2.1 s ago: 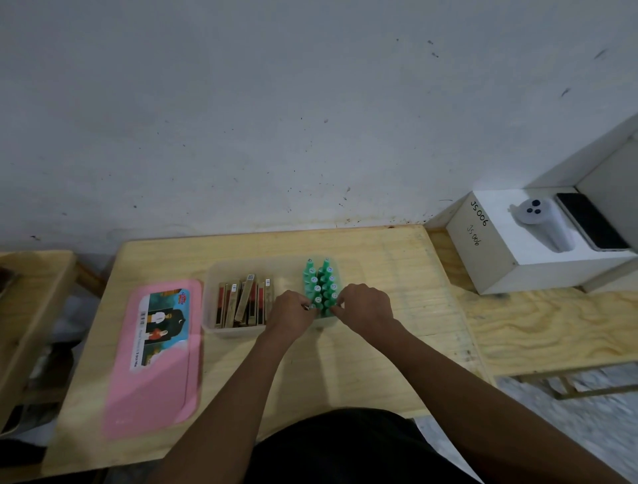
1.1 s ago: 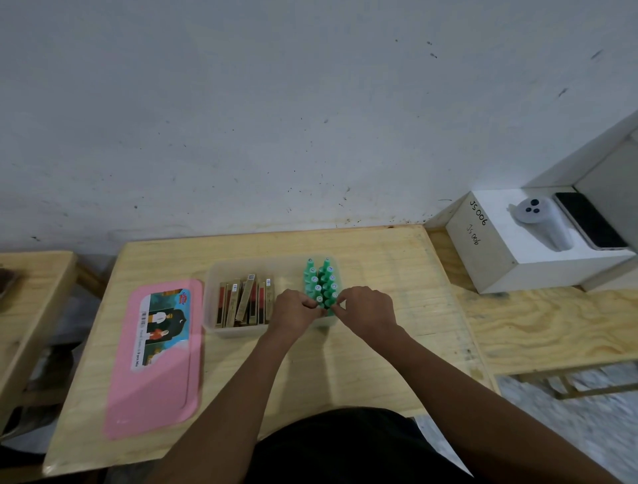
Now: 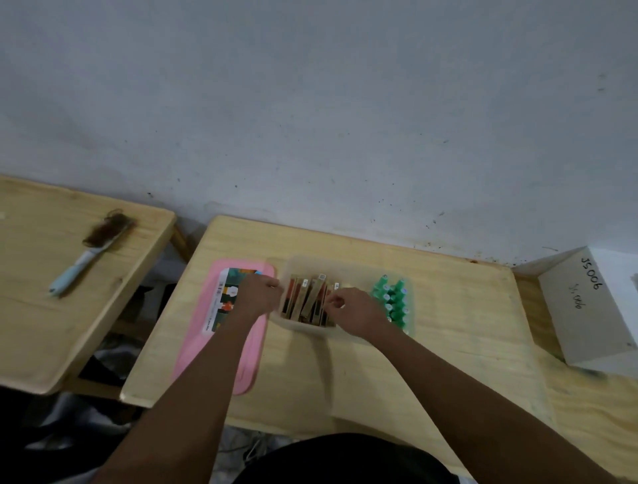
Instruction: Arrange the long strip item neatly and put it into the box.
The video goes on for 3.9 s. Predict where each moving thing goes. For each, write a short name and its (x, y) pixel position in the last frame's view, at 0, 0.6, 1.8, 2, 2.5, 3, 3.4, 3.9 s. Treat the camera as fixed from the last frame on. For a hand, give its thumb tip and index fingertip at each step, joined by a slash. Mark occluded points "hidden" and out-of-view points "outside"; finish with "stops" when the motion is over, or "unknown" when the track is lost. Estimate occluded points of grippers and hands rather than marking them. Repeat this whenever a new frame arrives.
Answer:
slim gold and red carton: (313, 297) (317, 287) (308, 285) (313, 289) (300, 285) (291, 287) (291, 293) (290, 293)
right hand: (327, 305)/(324, 309) (314, 283)/(319, 297) (301, 295)/(313, 289) (309, 297)/(313, 291) (295, 279)/(296, 299) (285, 284)/(299, 299) (295, 290)/(291, 294) (293, 297)/(285, 299)

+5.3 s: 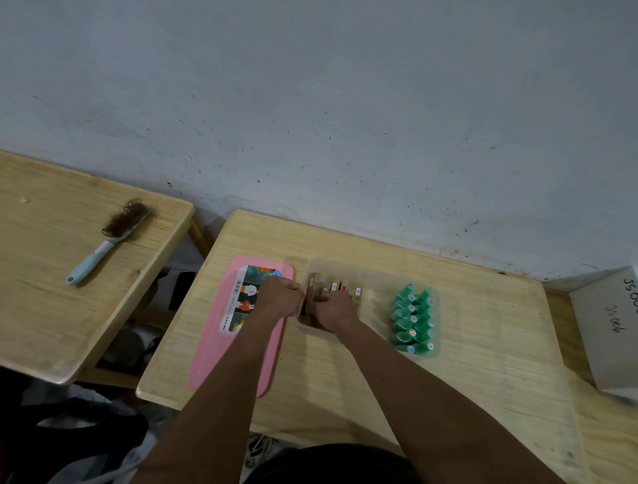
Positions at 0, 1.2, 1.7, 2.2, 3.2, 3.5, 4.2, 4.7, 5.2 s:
slim gold and red carton: hidden (324, 299) (317, 298) (324, 302) (343, 297) (362, 302) (334, 301) (320, 302) (321, 303)
right hand: (307, 304)/(309, 313) (327, 293)/(327, 313) (321, 299)/(320, 314) (332, 292)/(328, 288) (361, 278)/(352, 275) (362, 279)/(351, 283) (337, 278)/(333, 287) (327, 289)/(323, 288) (333, 301)/(339, 300)

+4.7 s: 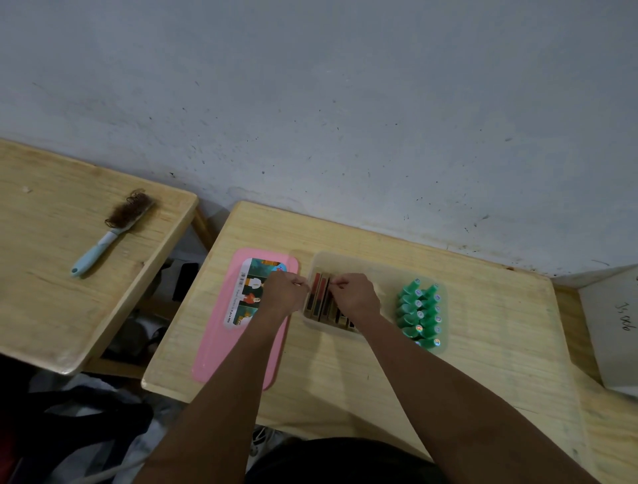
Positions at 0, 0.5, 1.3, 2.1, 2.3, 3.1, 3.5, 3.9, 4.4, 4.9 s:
slim gold and red carton: hidden hidden hidden (353, 287) (357, 302) (367, 301) (346, 301) (338, 297) (346, 302) (342, 298)
right hand: (332, 283)/(328, 282) (339, 295)/(345, 294) (336, 295)/(347, 293) (344, 299)/(345, 302) (361, 285)/(360, 292) (366, 300)/(365, 301) (348, 299)/(345, 294) (331, 290)/(325, 295) (352, 309)/(354, 313) (339, 292)/(344, 289)

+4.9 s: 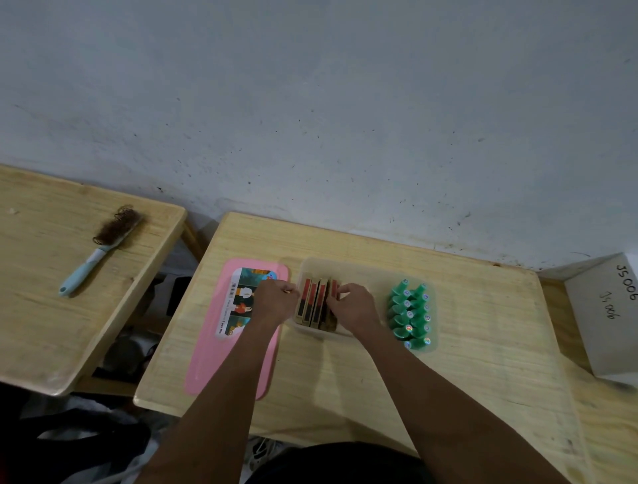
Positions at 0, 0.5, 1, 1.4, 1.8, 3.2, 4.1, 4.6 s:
left hand: (295, 292)/(294, 286) (295, 292)/(294, 287) (294, 292)/(294, 286) (294, 291)/(294, 286) (294, 292)/(293, 286) (293, 291)/(295, 286) (294, 290)/(293, 285) (271, 287)/(252, 287)
right hand: (330, 296)/(334, 293) (335, 281)/(336, 278) (341, 287)/(340, 279) (338, 284)/(336, 277) (332, 285)/(331, 282) (341, 308)/(335, 316) (331, 293)/(333, 291) (331, 297)/(329, 294)

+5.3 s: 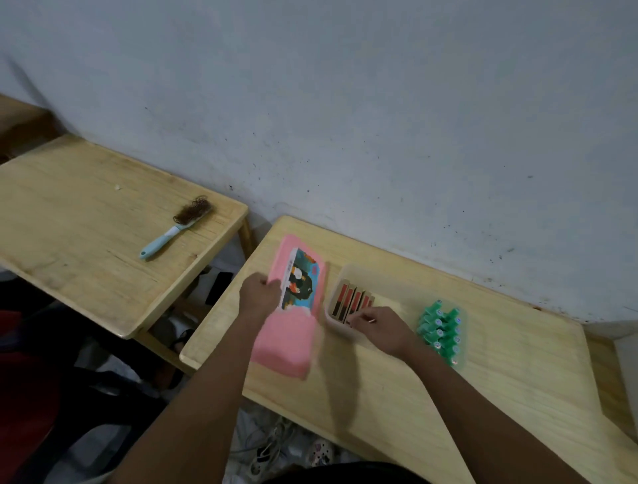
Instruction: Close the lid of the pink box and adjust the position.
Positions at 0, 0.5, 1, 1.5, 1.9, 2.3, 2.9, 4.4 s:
pink lid with picture label: (290, 307) (368, 247) (396, 314) (396, 315) (397, 316) (394, 314) (394, 315) (423, 273)
left hand: (274, 282)/(274, 290) (339, 249)/(331, 243) (336, 288)/(327, 296) (348, 295)/(334, 295) (350, 295)/(335, 285) (359, 295)/(358, 274) (378, 301)/(367, 272) (382, 246)/(377, 255)
right hand: (351, 317)/(345, 322) (419, 275)/(416, 268) (451, 295)/(465, 293) (455, 303)/(466, 291) (459, 298)/(465, 293) (439, 314)/(445, 300) (425, 310)/(444, 296) (476, 281)/(475, 288)

